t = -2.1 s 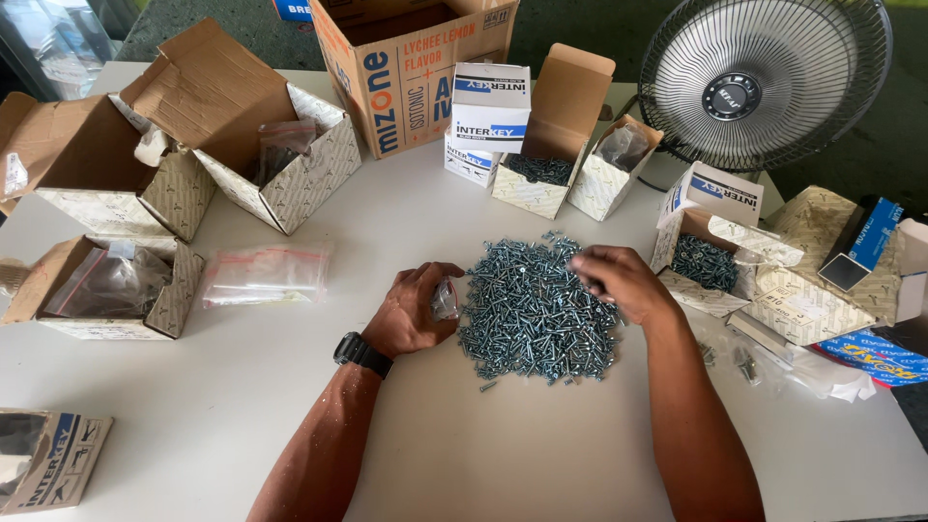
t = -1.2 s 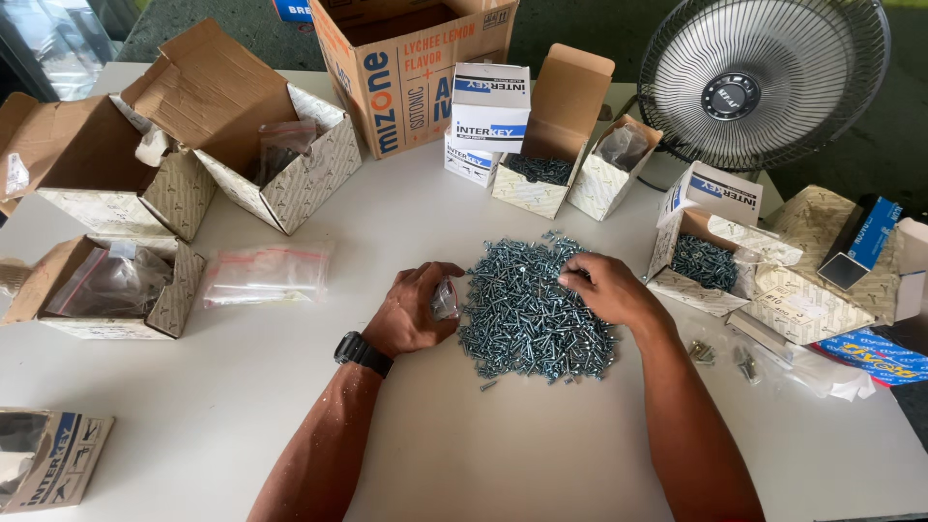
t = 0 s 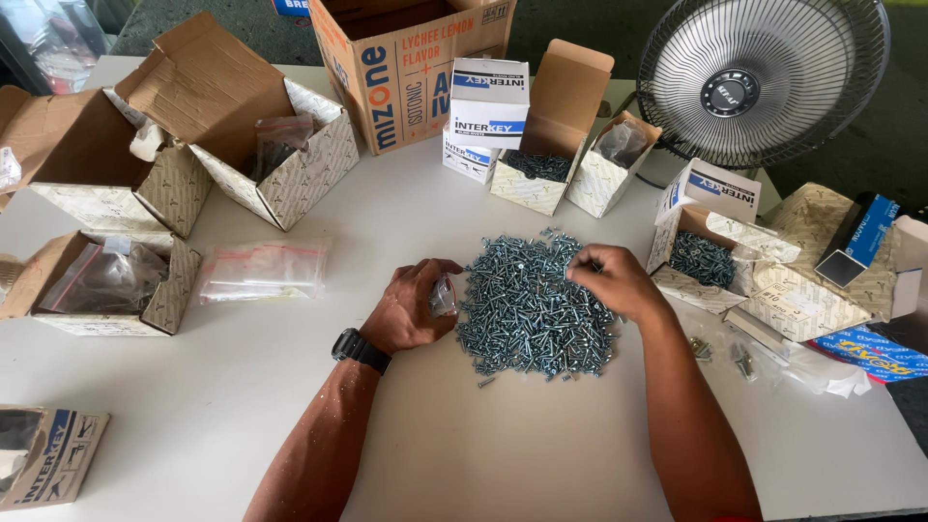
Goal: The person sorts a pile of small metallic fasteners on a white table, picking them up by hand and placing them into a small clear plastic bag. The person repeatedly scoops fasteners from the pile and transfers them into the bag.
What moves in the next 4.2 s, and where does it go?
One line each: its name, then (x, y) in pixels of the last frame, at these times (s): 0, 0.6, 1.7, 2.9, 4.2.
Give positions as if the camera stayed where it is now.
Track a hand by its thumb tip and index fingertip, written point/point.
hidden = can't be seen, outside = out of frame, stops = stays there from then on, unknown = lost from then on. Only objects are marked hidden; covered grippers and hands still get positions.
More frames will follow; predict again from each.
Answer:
handful of metal screws: (589, 265) (576, 269) (584, 265) (571, 273) (577, 266)
right hand: (571, 269)/(568, 274) (556, 270)/(556, 263) (565, 268)/(563, 260) (559, 275)/(552, 268) (577, 239)/(562, 261)

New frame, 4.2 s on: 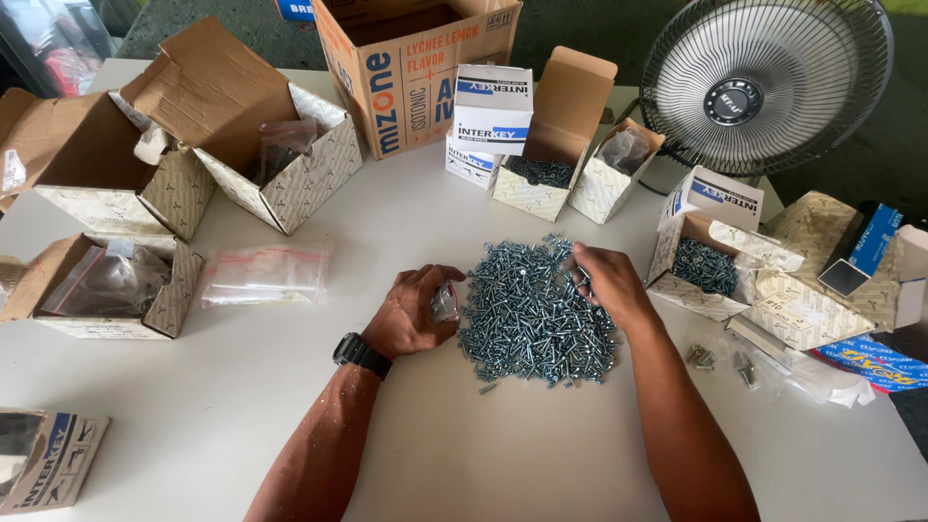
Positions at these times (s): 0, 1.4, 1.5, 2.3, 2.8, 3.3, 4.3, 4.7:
handful of metal screws: (579, 274) (544, 272) (517, 275) (456, 285) (446, 289) hidden hidden hidden
left hand: (450, 324)/(461, 281) (460, 316)/(453, 273) (459, 316)/(454, 271) (450, 317)/(447, 277) (453, 315)/(440, 287) (454, 315)/(441, 286) (460, 316)/(437, 258) (452, 314)/(446, 279)
right hand: (579, 247)/(564, 269) (553, 262)/(529, 255) (526, 271)/(501, 260) (465, 297)/(447, 261) (452, 295)/(433, 267) (441, 300)/(424, 264) (579, 252)/(575, 245) (583, 252)/(583, 243)

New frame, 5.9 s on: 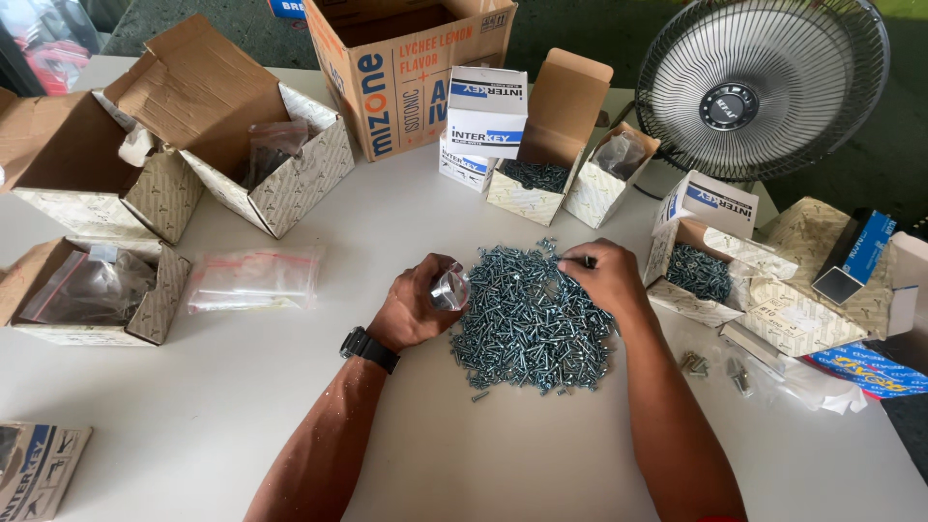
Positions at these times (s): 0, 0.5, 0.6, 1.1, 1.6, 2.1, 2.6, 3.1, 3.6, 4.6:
handful of metal screws: (581, 262) (587, 267) (591, 261) (576, 270) (583, 272) (584, 274) (586, 270) (576, 272) (575, 272) (579, 281)
right hand: (564, 264)/(565, 256) (581, 249)/(575, 253) (593, 247)/(587, 245) (561, 282)/(559, 269) (567, 283)/(566, 268) (569, 278)/(565, 270) (566, 269)/(562, 270) (557, 273)/(561, 270) (563, 275)/(564, 267) (561, 294)/(560, 285)

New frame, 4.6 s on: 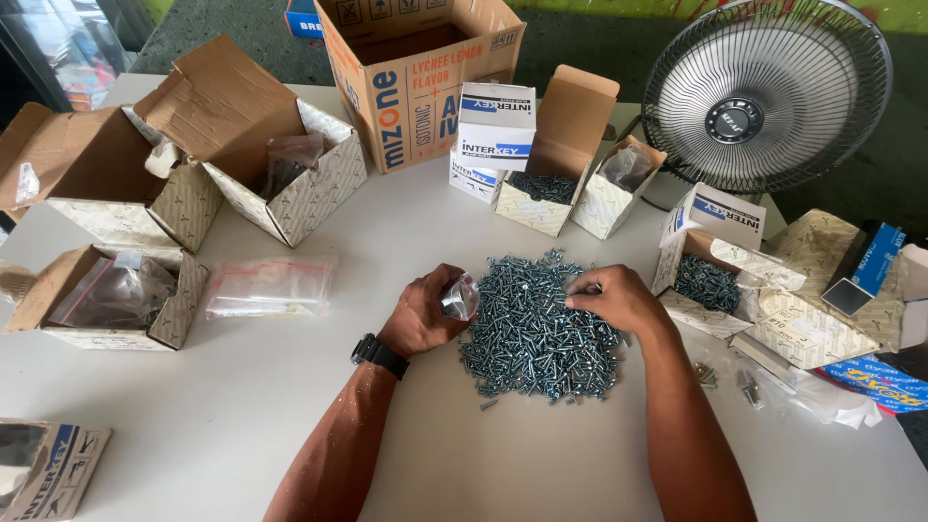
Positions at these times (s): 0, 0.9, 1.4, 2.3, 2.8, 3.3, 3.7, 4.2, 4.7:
handful of metal screws: (587, 290) (576, 293) (580, 284) (579, 284) (561, 290) (581, 270) (587, 279) (586, 283) (567, 295)
right hand: (569, 303)/(568, 294) (560, 301)/(557, 299) (577, 264)/(563, 280) (576, 268)/(566, 272) (551, 292)/(548, 288) (571, 274)/(562, 272) (560, 289)/(558, 282) (578, 262)/(579, 267) (551, 300)/(552, 293)

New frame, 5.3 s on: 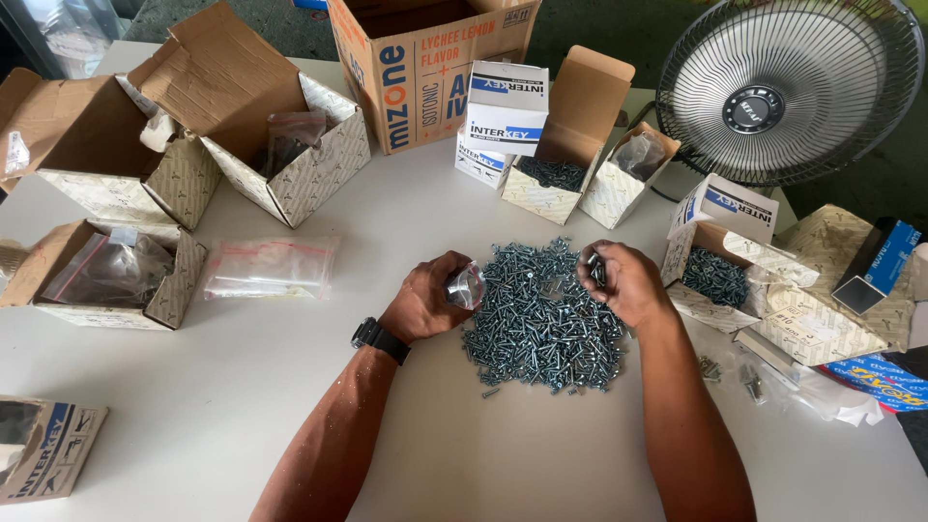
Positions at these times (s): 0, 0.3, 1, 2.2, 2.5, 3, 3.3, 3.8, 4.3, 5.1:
handful of metal screws: (596, 270) (580, 279) (564, 254) (565, 264) (571, 257) (559, 263) (561, 270) (585, 259) (573, 284) (553, 244)
right hand: (597, 245)/(581, 257) (557, 292)/(559, 281) (540, 256)/(540, 253) (553, 269)/(547, 265) (556, 262)/(553, 263) (542, 268)/(543, 265) (550, 273)/(545, 269) (591, 239)/(574, 250) (547, 299)/(567, 299) (535, 253)/(541, 240)

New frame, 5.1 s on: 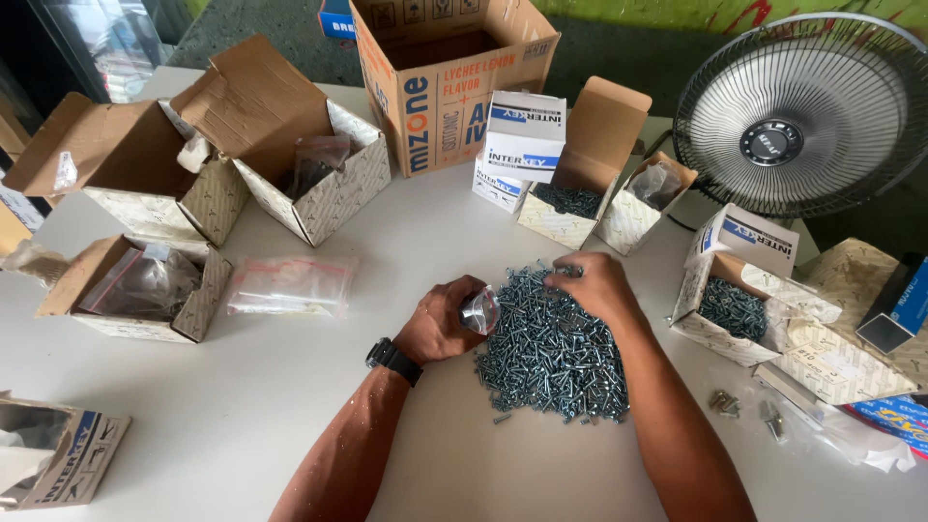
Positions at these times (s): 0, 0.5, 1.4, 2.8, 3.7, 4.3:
handful of metal screws: (567, 270) (584, 266) (549, 258) (565, 278) (552, 270) (578, 271)
right hand: (549, 278)/(555, 265) (580, 237)/(572, 253) (533, 261)/(531, 258) (551, 255)/(553, 270) (537, 283)/(544, 279) (563, 269)/(562, 276)

